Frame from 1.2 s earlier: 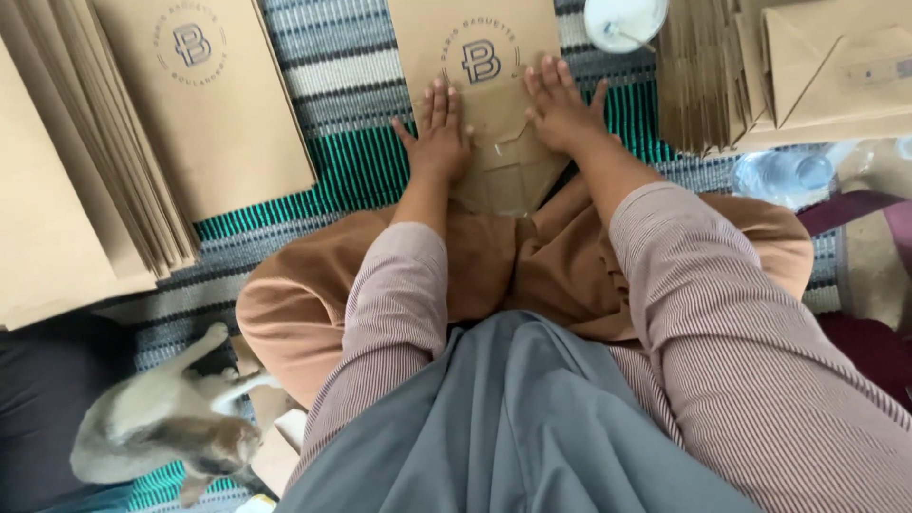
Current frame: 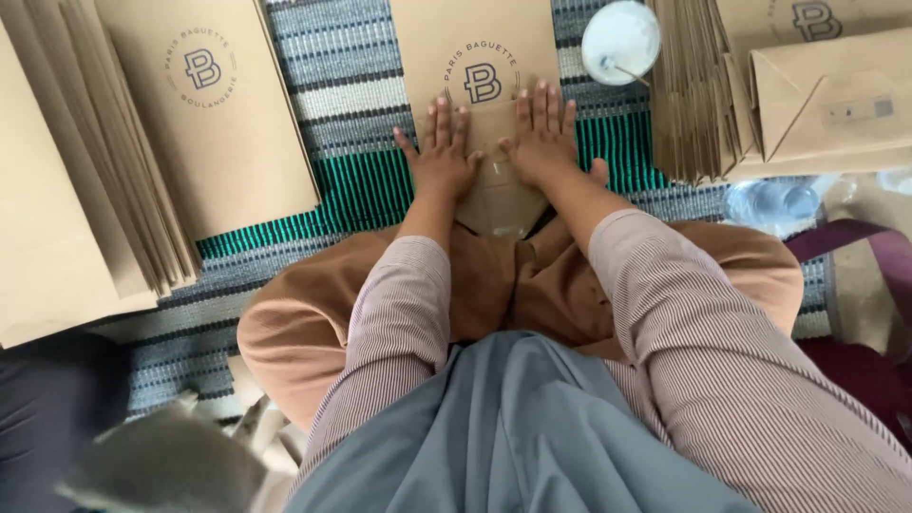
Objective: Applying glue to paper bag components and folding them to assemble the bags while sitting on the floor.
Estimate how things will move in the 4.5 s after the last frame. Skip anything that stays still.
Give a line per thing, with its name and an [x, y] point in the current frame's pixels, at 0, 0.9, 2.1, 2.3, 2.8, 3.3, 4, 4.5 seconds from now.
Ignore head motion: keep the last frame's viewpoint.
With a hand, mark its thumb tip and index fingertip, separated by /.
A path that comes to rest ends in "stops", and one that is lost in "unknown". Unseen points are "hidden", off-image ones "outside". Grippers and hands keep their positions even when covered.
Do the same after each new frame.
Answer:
brown Paris Baguette paper bag: [483, 97] [484, 94] [490, 100] [489, 92] [486, 76] [486, 72] stops
left hand: [482, 147]/[463, 107] [465, 142]/[459, 101] [451, 192]/[456, 177] [459, 177]/[459, 171] [452, 146]/[446, 146] [474, 150]/[488, 117] [481, 151]/[489, 120] [483, 152]/[490, 118]
right hand: [498, 137]/[522, 90] [533, 118]/[528, 80] [547, 190]/[531, 163] [539, 173]/[530, 160] [532, 128]/[542, 138] [531, 129]/[537, 121] [533, 135]/[516, 108] [505, 158]/[497, 112]

